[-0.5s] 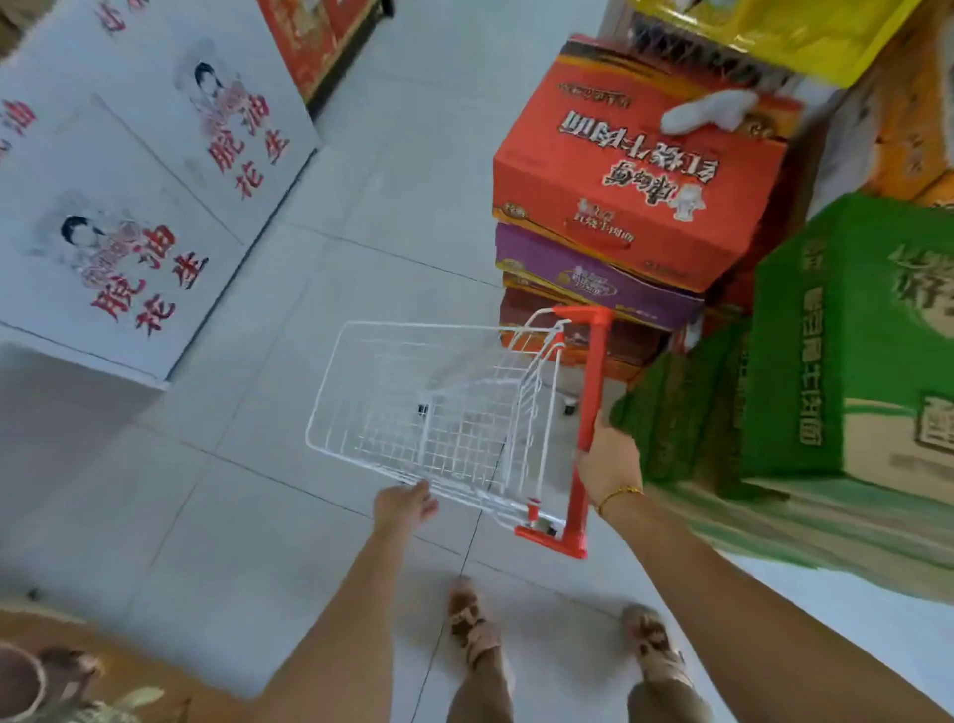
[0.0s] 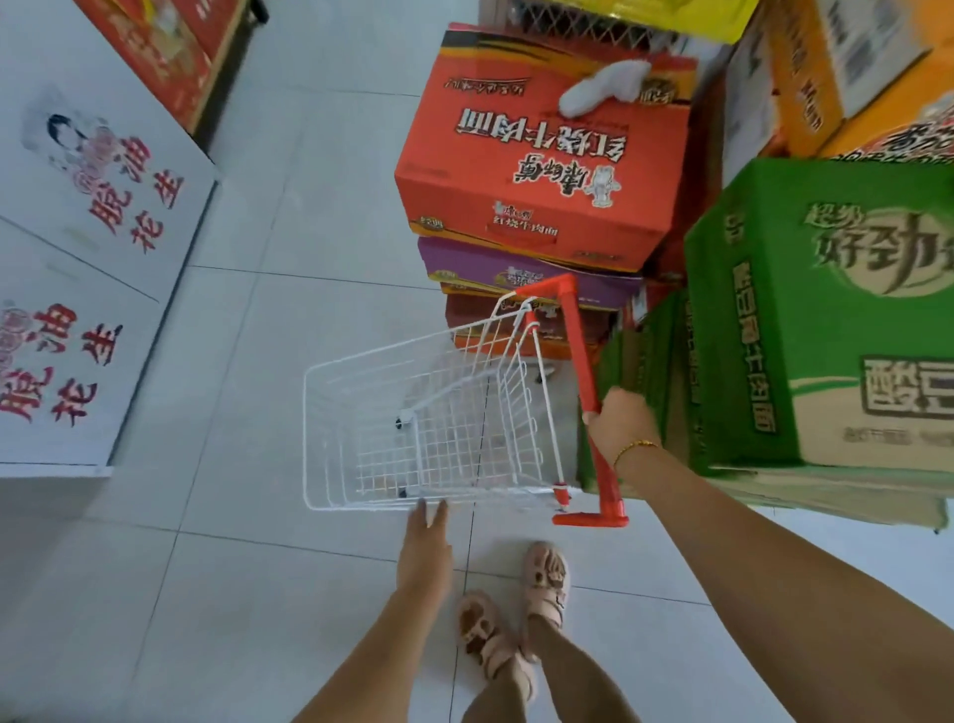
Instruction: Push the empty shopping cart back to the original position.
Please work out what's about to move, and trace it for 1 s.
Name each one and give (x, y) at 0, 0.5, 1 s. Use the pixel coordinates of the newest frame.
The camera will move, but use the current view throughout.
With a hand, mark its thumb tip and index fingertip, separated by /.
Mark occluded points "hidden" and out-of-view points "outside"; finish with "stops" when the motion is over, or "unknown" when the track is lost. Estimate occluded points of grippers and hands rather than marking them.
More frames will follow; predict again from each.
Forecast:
small white wire shopping cart with red handle: (455, 417) (483, 370) (486, 339)
left hand: (441, 541)/(426, 494) (443, 456)/(445, 452) (480, 395)/(477, 397)
right hand: (588, 410)/(603, 413) (620, 377)/(620, 376) (621, 364)/(624, 371)

